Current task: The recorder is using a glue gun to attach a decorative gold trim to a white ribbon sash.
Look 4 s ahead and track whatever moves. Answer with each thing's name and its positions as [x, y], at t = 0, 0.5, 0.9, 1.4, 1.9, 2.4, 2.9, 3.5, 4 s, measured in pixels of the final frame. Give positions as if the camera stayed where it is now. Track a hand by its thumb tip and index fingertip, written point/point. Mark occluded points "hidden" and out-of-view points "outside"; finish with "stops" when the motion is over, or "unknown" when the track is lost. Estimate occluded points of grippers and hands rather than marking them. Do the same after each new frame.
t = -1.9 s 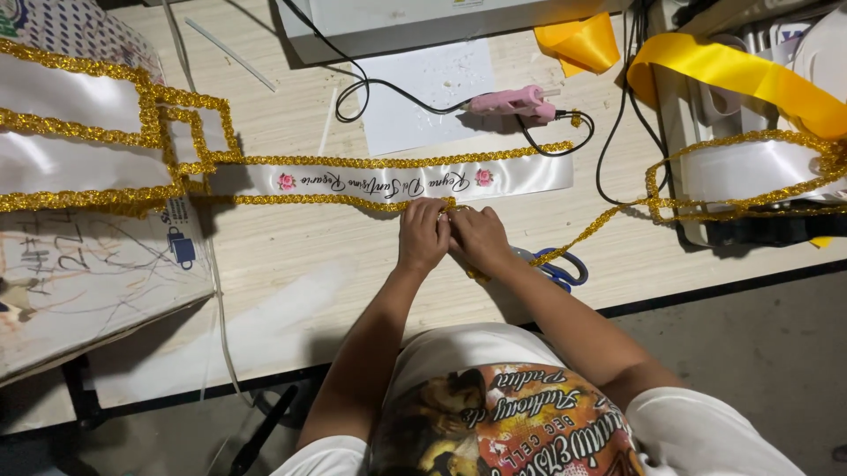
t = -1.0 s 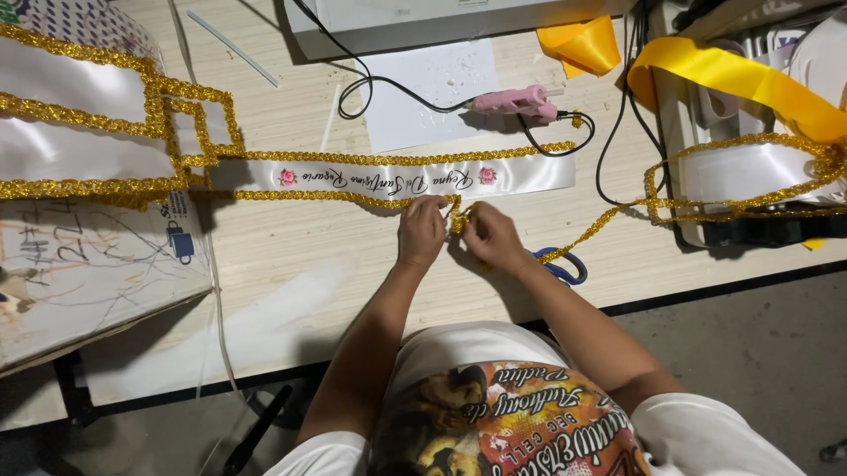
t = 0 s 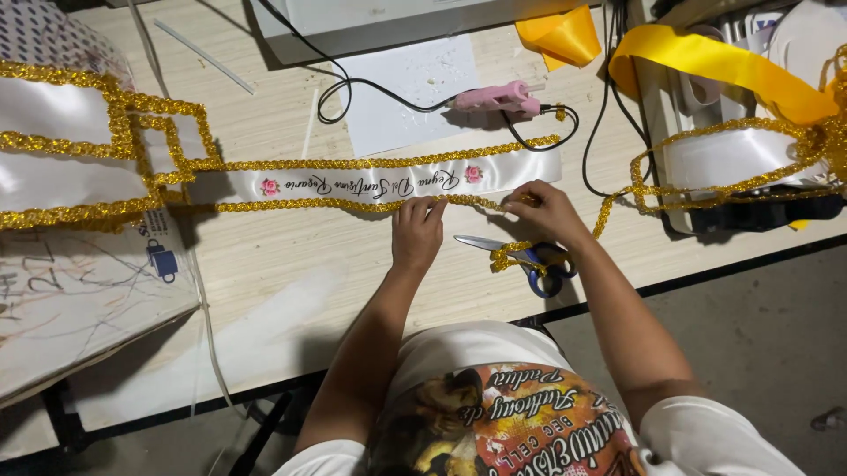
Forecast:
gold braided trim: [487, 204] [493, 193] [489, 189] stops
right hand: [507, 208]/[510, 201] [521, 189]/[525, 191] [515, 186]/[524, 190] [510, 183]/[529, 180] [508, 185]/[507, 180] [486, 206]/[483, 199] [470, 217]/[464, 193] [501, 210]/[494, 188] [498, 206]/[495, 186]

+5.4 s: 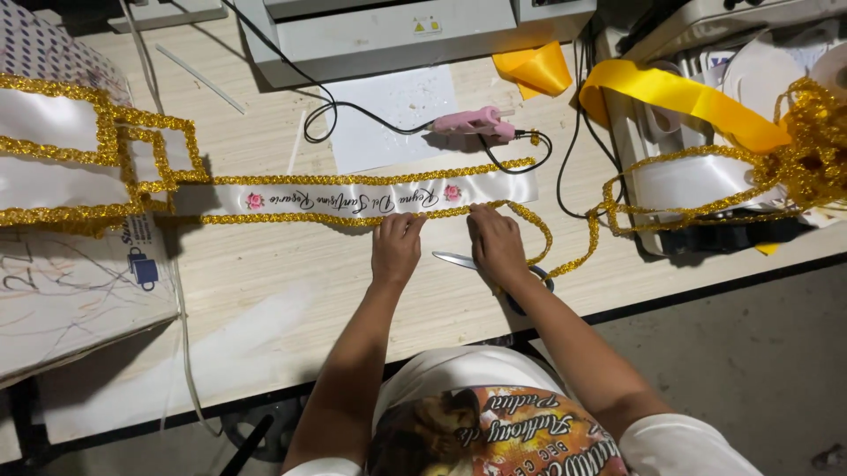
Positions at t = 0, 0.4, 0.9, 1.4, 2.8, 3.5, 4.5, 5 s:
white printed ribbon sash: [352, 200] [352, 200] [354, 201] [353, 200] [356, 192] [355, 192] [357, 194] [373, 200]
gold braided trim: [467, 209] [468, 208] [468, 210] [477, 209] [476, 201] [472, 201] [477, 203] [493, 208]
left hand: [417, 229]/[423, 216] [416, 231]/[423, 217] [427, 236]/[433, 215] [429, 233]/[434, 215] [457, 235]/[452, 201] [453, 234]/[451, 201] [435, 232]/[436, 205] [330, 217]/[347, 217]
right hand: [478, 232]/[471, 213] [484, 233]/[477, 215] [481, 218]/[480, 207] [460, 233]/[457, 218] [483, 220]/[481, 200] [482, 220]/[482, 204] [489, 227]/[484, 206] [501, 225]/[497, 207]

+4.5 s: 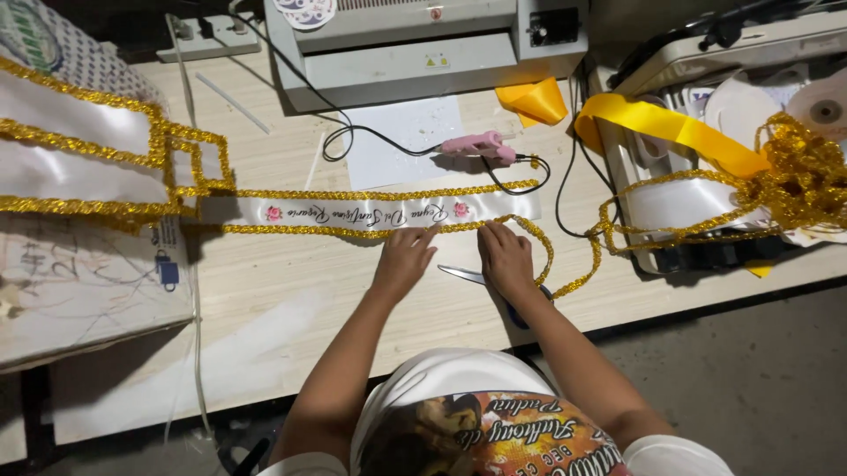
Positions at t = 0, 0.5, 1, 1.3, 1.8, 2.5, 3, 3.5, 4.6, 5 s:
white printed ribbon sash: [364, 214] [379, 221] [394, 203] [330, 184] [313, 217] [320, 214] [317, 214] [314, 218] stops
gold braided trim: [476, 225] [491, 231] [494, 235] [442, 227] [433, 227] [459, 221] [456, 224] [445, 275] [445, 267] [445, 266]
pink glue gun: [479, 147] [479, 147] [479, 147] [479, 147] [479, 147] [479, 147] [479, 147] [465, 158] [497, 169] [463, 199]
left hand: [436, 251]/[438, 226] [338, 236]/[353, 237] [360, 203]/[364, 207] [264, 181]/[260, 173] [253, 253]/[260, 261] [426, 232]/[428, 223] [447, 222]/[436, 223] [429, 238]/[434, 234] [431, 231]/[429, 223] [430, 230]/[428, 222]
right hand: [487, 248]/[483, 228] [499, 247]/[496, 230] [501, 246]/[500, 235] [445, 241]/[444, 227] [440, 237]/[439, 229] [481, 232]/[488, 219] [461, 240]/[464, 234] [486, 183]/[508, 156] [508, 193]/[500, 181] [475, 214]/[472, 207]

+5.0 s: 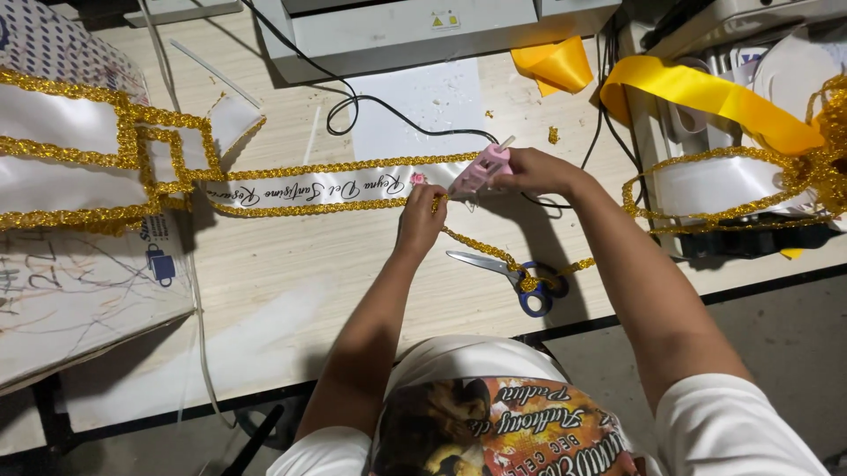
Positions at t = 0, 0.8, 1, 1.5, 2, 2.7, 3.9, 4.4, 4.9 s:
gold braided trim: [462, 239] [461, 240] [461, 240] [460, 241] [461, 241] [461, 241] [451, 216] [477, 211] [482, 209]
pink glue gun: [483, 169] [478, 172] [485, 172] [506, 169] [522, 168] [555, 147] [511, 129] stops
left hand: [446, 201]/[443, 192] [444, 202]/[440, 195] [444, 202]/[440, 194] [443, 203]/[439, 195] [443, 203]/[438, 194] [441, 204]/[437, 196] [440, 200]/[439, 194] [439, 214]/[441, 203] [438, 217]/[442, 206]
right hand: [495, 184]/[491, 175] [485, 185]/[492, 178] [493, 184]/[503, 182] [517, 181]/[517, 171] [533, 183]/[534, 174] [560, 165]/[555, 149] [450, 228]/[457, 212] [503, 213]/[506, 211] [507, 207]/[510, 210]

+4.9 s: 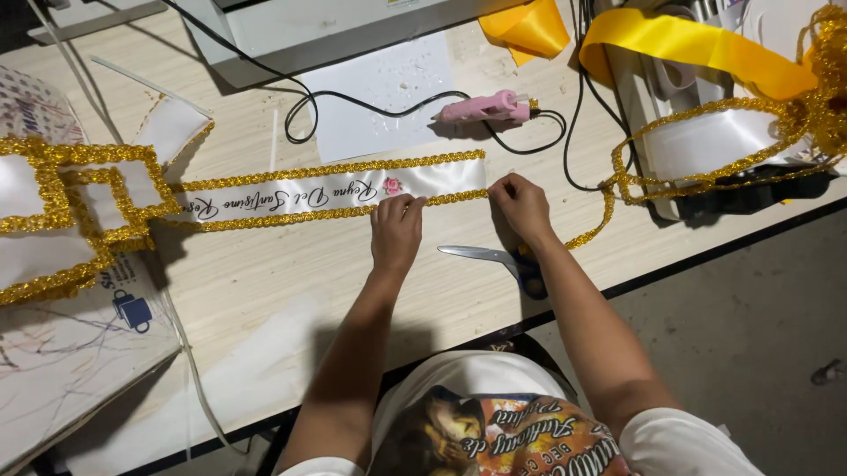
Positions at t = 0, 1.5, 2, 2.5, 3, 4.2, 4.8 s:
left hand: [420, 210]/[423, 198] [421, 208]/[420, 202] [419, 209]/[420, 201] [416, 212]/[427, 198] [419, 210]/[426, 199] [437, 217]/[438, 201] [449, 224]/[447, 198]
right hand: [492, 189]/[496, 192] [490, 195]/[495, 192] [508, 198]/[511, 191] [445, 226]/[442, 208] [485, 219]/[483, 198] [491, 212]/[487, 189] [497, 206]/[495, 193]

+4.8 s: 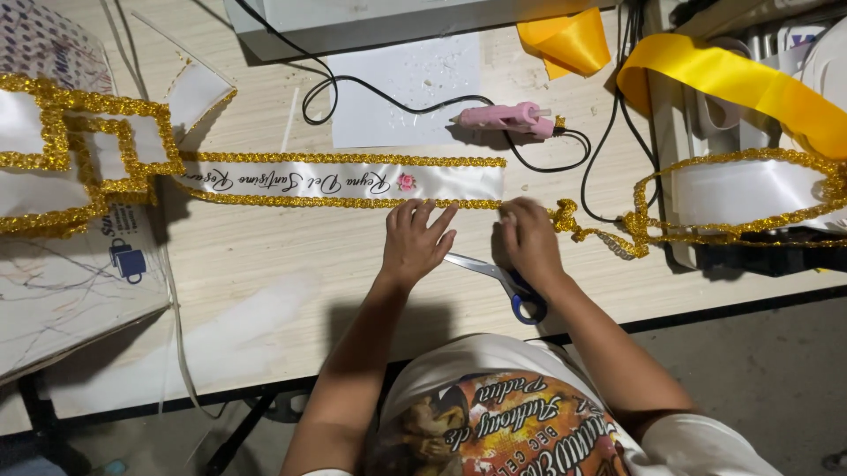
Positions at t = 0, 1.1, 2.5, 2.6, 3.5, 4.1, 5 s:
right hand: [503, 220]/[504, 207] [467, 233]/[464, 214] [503, 225]/[500, 200] [502, 225]/[500, 201] [521, 219]/[524, 218] [497, 233]/[501, 225] [511, 212]/[507, 203]

